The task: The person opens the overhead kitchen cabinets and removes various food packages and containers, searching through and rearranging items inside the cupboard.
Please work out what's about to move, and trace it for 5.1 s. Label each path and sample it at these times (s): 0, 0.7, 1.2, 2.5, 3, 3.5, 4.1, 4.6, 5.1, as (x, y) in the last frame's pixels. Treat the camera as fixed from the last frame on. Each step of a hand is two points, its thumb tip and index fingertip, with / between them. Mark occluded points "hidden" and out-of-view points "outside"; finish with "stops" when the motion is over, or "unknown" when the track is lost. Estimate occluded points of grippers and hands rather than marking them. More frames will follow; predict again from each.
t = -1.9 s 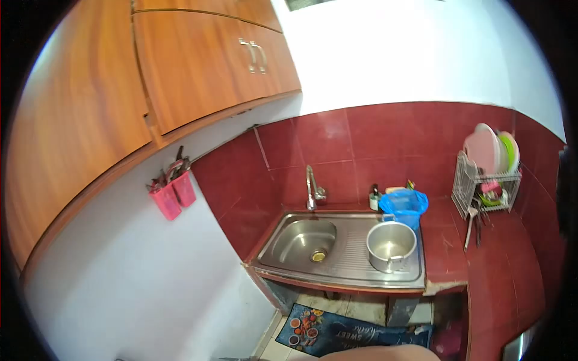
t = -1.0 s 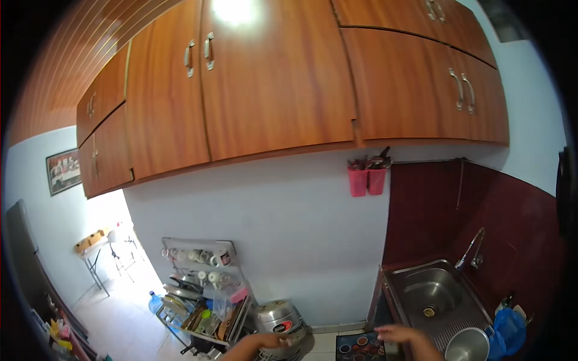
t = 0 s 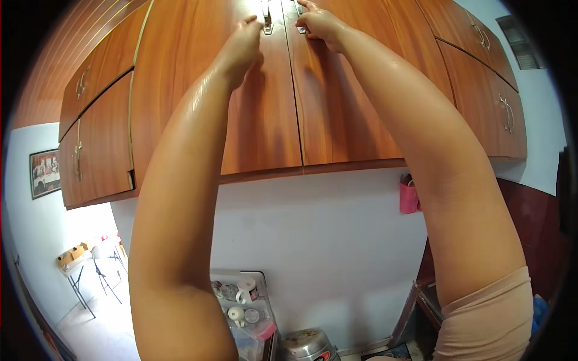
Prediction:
tall wooden cabinet door: (212, 59) (203, 88) (204, 84) (68, 127) (81, 88) (89, 74) (149, 32) (212, 41) (219, 57)
tall wooden cabinet door: (366, 77) (378, 74) (377, 71) (411, 16) (518, 89) (528, 96) (531, 102) (524, 99) (509, 94)
left hand: (267, 26)/(256, 19) (295, 85)/(274, 39) (292, 163)/(317, 109) (32, 222)/(31, 223) (31, 221)/(34, 226) (36, 216)/(34, 212) (143, 184)/(114, 148) (253, 170)/(269, 126) (279, 180)/(286, 135)
right hand: (293, 21)/(298, 1) (299, 106)/(288, 50) (322, 164)/(298, 126) (381, 82)/(391, 77) unknown

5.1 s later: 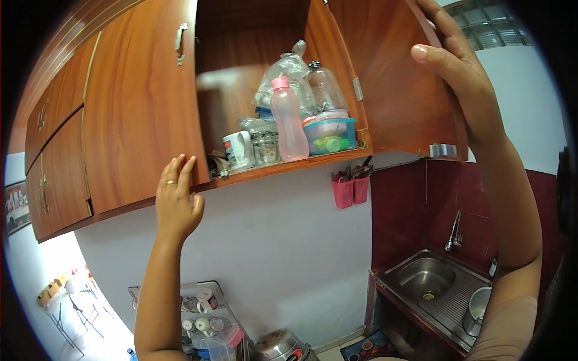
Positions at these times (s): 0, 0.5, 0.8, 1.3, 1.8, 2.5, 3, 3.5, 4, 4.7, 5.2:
tall wooden cabinet door: (143, 99) (140, 117) (132, 146) stops
tall wooden cabinet door: (397, 77) (293, 73) (276, 91) (279, 125) (276, 123) (271, 120) stops
left hand: (192, 194)/(191, 158) (190, 197)/(191, 165) (168, 249)/(171, 220) (137, 336)/(157, 327) (158, 356)/(175, 327) outside unknown
right hand: (415, 40)/outside (211, 114)/(211, 72) (202, 138)/(198, 102) (201, 157)/(194, 130) unknown

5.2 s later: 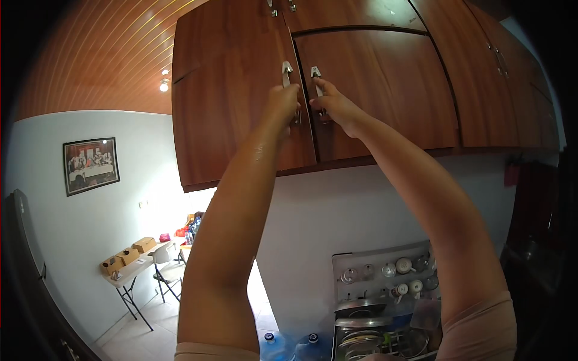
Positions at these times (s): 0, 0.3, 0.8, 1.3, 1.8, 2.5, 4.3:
short wooden cabinet door: (230, 108) (179, 111) (119, 139) (132, 144) (135, 137) (131, 125) (149, 120)
short wooden cabinet door: (384, 90) (387, 88) (501, 92) (513, 92) (506, 91) (471, 91) (510, 94)
white and blue flour bag: hidden hidden (415, 109) (415, 109) (415, 109) (415, 109) (421, 79)
left hand: (299, 89)/(301, 90) (144, 78)/(159, 73) (53, 141)/(68, 145) (57, 125)/(55, 127) (73, 131)/(65, 109) (109, 158)/(94, 121) (325, 315)/(330, 300)
right hand: (312, 103)/(313, 85) (317, 93)/(321, 70) (516, 51)/(505, 46) unknown

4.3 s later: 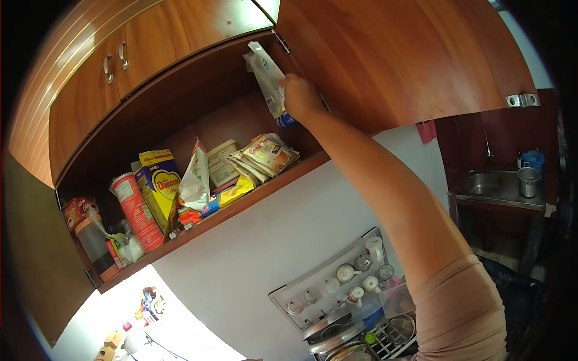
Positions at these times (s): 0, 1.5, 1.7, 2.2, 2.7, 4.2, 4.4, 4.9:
white and blue flour bag: (270, 83) (235, 320) (236, 326) (241, 325) (239, 326) (207, 347) (209, 345) (223, 335)
bunch of coffee sachets: (264, 158) (243, 159) (247, 158) (295, 135) (281, 110) (203, 178) (208, 175) (208, 175)
left hand: outside (224, 351)/(226, 342) (224, 355)/(228, 346) (228, 354)/(230, 345) (230, 356)/(233, 347) outside outside outside/(220, 358)
right hand: (288, 93)/(283, 89) (238, 167)/(242, 140) (245, 168)/(251, 137) (291, 124)/(284, 109) (287, 96)/(282, 82) (207, 174)/(199, 148) (212, 158)/(209, 136) (277, 168)/(274, 158)

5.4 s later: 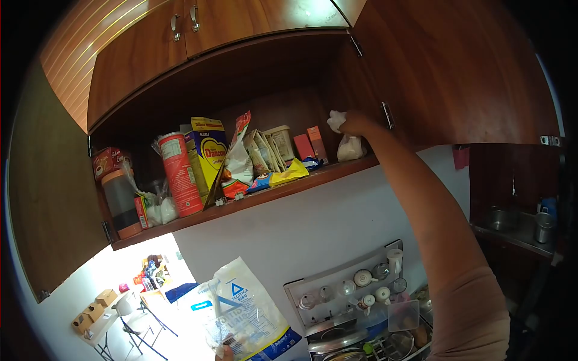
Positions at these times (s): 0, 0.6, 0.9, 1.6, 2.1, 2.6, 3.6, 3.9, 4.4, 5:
white and blue flour bag: (238, 315) (222, 319) (221, 318) (221, 313) (206, 315) (224, 316) (339, 313) (334, 324) (338, 348) (331, 356)
small clear plastic bag of powder: (348, 140) (322, 129) (288, 148) stops
left hand: (227, 346)/(231, 337) (216, 351)/(219, 342) (211, 350)/(216, 341) (219, 349)/(219, 340) (211, 351)/(208, 341) (218, 352)/(221, 342) (309, 334)/(302, 320) (309, 343)/(300, 323) (304, 352)/(299, 343) (289, 346)/(291, 347)
right hand: (341, 130)/(342, 122) (323, 127)/(328, 120) (278, 146)/(285, 139) (319, 142)/(325, 142) (321, 157)/(321, 157) (330, 125)/(327, 120) (370, 306)/(373, 289) (366, 323)/(360, 301) (364, 329)/(362, 321) outside/(344, 345)

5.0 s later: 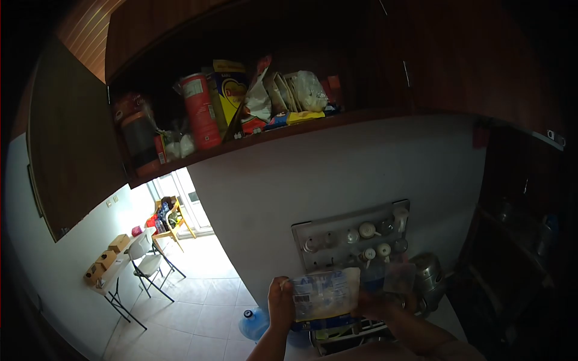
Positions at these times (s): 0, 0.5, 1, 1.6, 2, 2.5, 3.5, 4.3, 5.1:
white and blue flour bag: (325, 298) (346, 258) (384, 70) (368, 77) (375, 77) (358, 84) (357, 94) (357, 94) hidden
small clear plastic bag of powder: (309, 92) (309, 92) (309, 92) (309, 92) (309, 92) (309, 92) (333, 62) (326, 258) (315, 280)
left hand: (288, 281)/(290, 283) (279, 237)/(290, 226) (334, 87)/(338, 73) (362, 89)/(366, 85) (363, 95)/(365, 88) (357, 95)/(358, 90) (257, 127)/(263, 114) (309, 237)/(312, 238) (310, 265)/(310, 262)
right hand: (350, 309)/(339, 289) (368, 283)/(365, 261) (397, 96)/(406, 78) (380, 92)/(382, 73) (383, 98)/(377, 90) (363, 102)/(363, 101) (344, 42)/(340, 43) (345, 250)/(343, 251) (310, 261)/(309, 247)

